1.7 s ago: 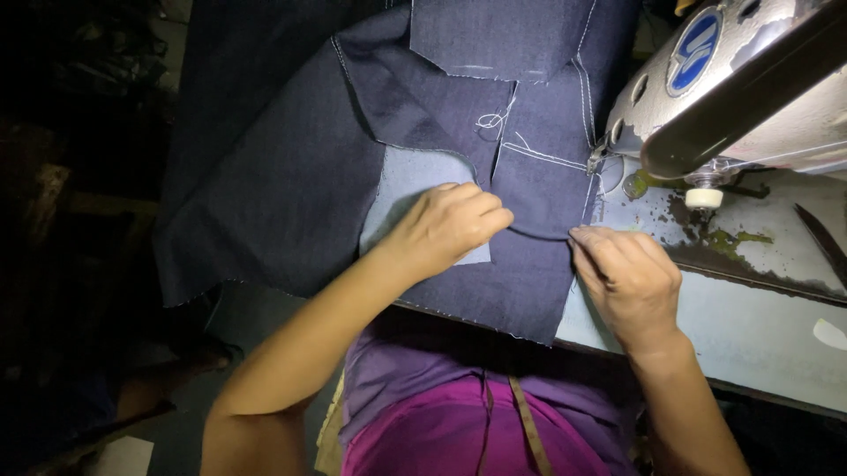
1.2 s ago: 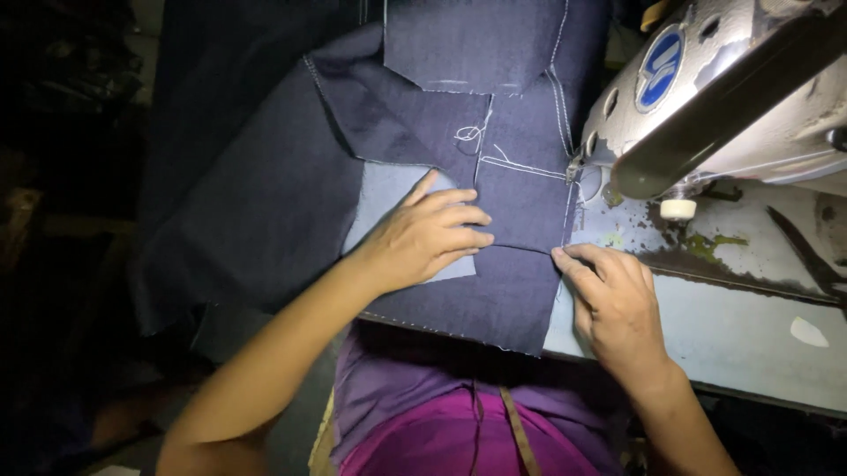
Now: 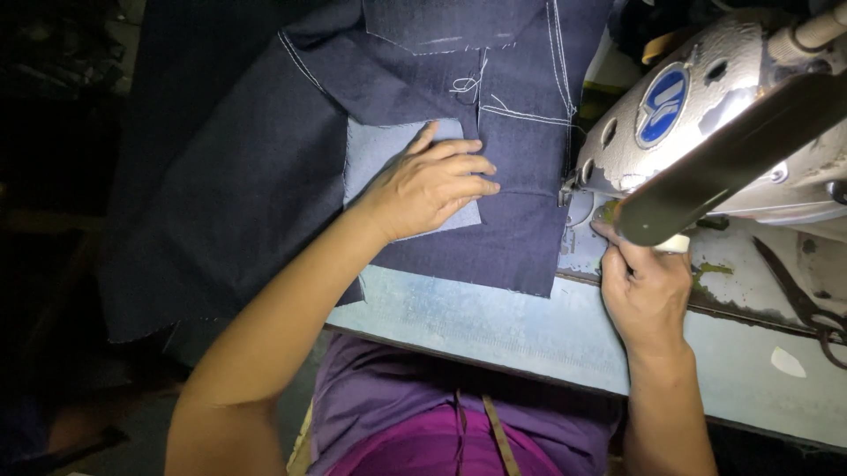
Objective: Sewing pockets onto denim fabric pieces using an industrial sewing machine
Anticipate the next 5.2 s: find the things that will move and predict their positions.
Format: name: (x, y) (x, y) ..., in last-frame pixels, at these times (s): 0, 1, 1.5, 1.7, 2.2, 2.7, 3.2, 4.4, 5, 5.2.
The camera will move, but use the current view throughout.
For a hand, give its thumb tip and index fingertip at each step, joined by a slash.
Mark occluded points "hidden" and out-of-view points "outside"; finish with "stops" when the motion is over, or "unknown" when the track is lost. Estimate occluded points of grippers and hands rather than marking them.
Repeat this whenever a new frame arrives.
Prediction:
dark denim piece with white-stitched pockets: (371, 145) (365, 216) (376, 246) (372, 251) (396, 299) (406, 292) (407, 289) (387, 259) stops
left hand: (476, 197)/(495, 191) (393, 312)/(357, 290) (400, 181)/(401, 132) (400, 189)/(396, 137) (408, 256)/(376, 198) (534, 243)/(554, 221) (529, 281)/(543, 236) (538, 270)/(555, 239) (532, 268)/(538, 259) (529, 281)/(531, 275)
right hand: (628, 245)/(600, 225) (492, 461)/(472, 454) (512, 440)/(495, 412) (530, 411)/(515, 393) (661, 419)/(672, 423) (556, 272)/(587, 256) (561, 293)/(563, 284) (544, 297)/(544, 292) (564, 287)/(555, 280) (580, 280)/(581, 269)

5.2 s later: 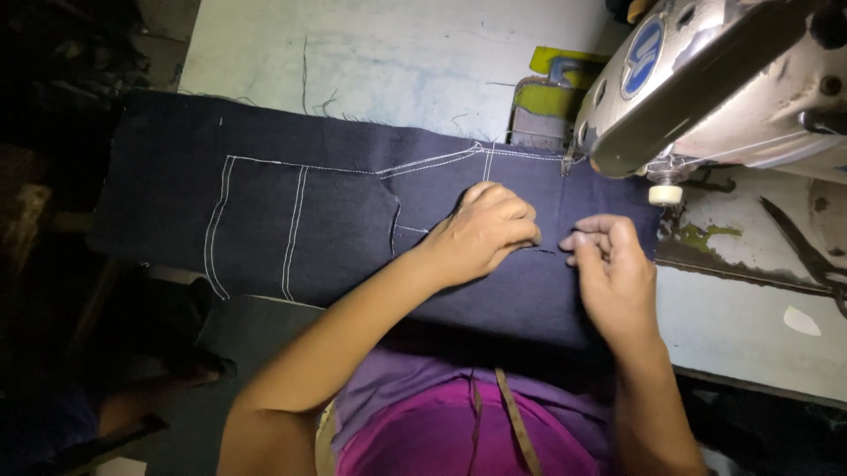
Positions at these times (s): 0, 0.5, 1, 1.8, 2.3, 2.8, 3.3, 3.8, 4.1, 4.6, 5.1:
dark denim piece with white-stitched pockets: (397, 231) (394, 231) (393, 231) (397, 231) (387, 205) (385, 203) (393, 197) (393, 199) (395, 202) (400, 207) (424, 238)
left hand: (532, 245)/(534, 239) (529, 242)/(534, 227) (512, 245)/(504, 242) (485, 249)/(511, 242) (502, 206)/(514, 201) (494, 203)/(509, 199) (491, 182)/(520, 171) (490, 180)/(524, 169) (492, 180)/(525, 168) (495, 180)/(526, 168) (496, 189)/(527, 173)
right hand: (580, 239)/(581, 230) (548, 239)/(566, 225) (547, 251)/(548, 244) (549, 278)/(550, 244) (561, 229)/(558, 201) (556, 221)/(555, 203) (598, 221)/(592, 194) (828, 332)/(819, 311) (673, 401)/(646, 424) (483, 357)/(486, 365) (522, 384)/(502, 385)

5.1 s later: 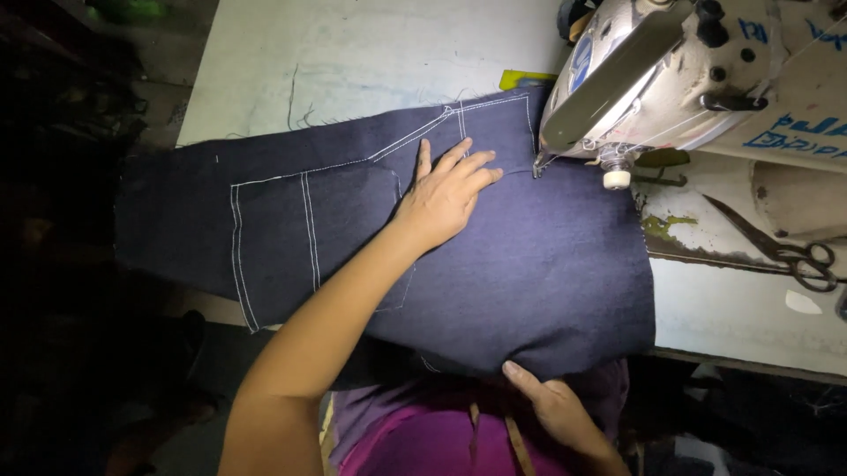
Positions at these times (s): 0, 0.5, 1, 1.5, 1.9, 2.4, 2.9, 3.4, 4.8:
dark denim piece with white-stitched pockets: (410, 238) (547, 268) (574, 280) (574, 275) (575, 273) (574, 267) (571, 266) (578, 242) (519, 208)
left hand: (473, 190)/(498, 175) (543, 276)/(513, 210) (519, 237)/(511, 176) (513, 249)/(526, 201) (512, 248)/(535, 212) (513, 255)/(537, 218) (512, 281)/(528, 225) (519, 237)/(533, 189) (467, 124)/(489, 99)
right hand: (508, 369)/(491, 375) (694, 347)/(688, 324) (725, 272)/(729, 244) (570, 260)/(559, 229) (558, 384)/(528, 364) (519, 280)/(533, 264) (675, 321)/(681, 282) (714, 269)/(708, 229) (494, 262)/(487, 245)

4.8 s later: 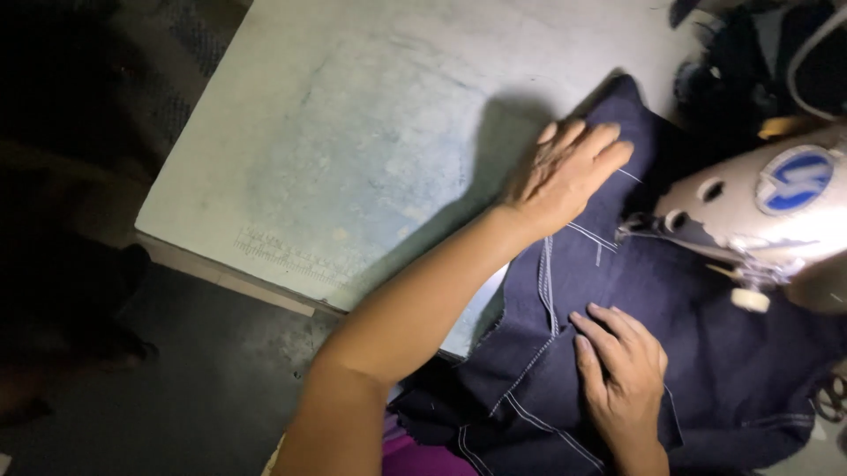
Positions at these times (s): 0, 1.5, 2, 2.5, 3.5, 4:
dark denim piece with white-stitched pockets: (629, 291) (699, 331) (691, 350) (682, 360) (667, 352) (681, 352)
left hand: (583, 172)/(624, 156) (619, 327)/(640, 276) (613, 351)/(632, 298) (601, 368)/(621, 317) (633, 231)/(628, 226) (625, 333)/(623, 301)
right hand: (583, 340)/(577, 318) (781, 349)/(771, 331) unknown

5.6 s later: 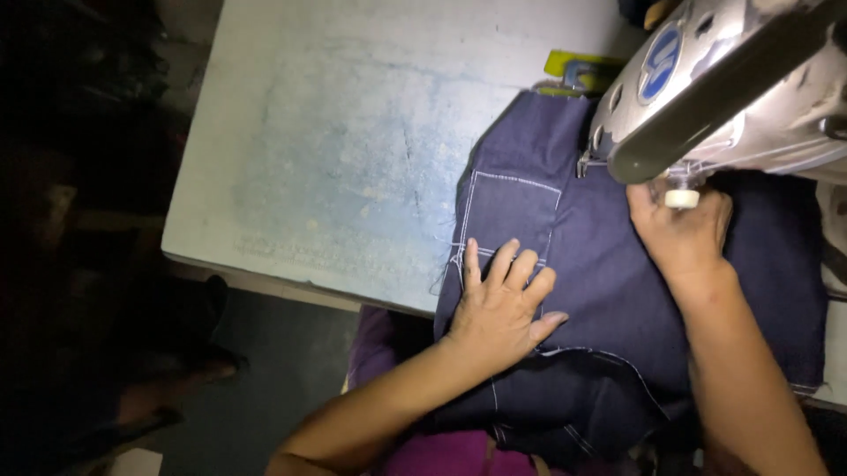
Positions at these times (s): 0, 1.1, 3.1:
dark denim piece with white-stitched pockets: (622, 291) (586, 280) (572, 325)
left hand: (563, 323)/(549, 277) (582, 345)/(566, 241) (548, 348)/(561, 299)
right hand: (642, 178)/(657, 216) (698, 326)/(686, 307) (820, 198)/(778, 209)

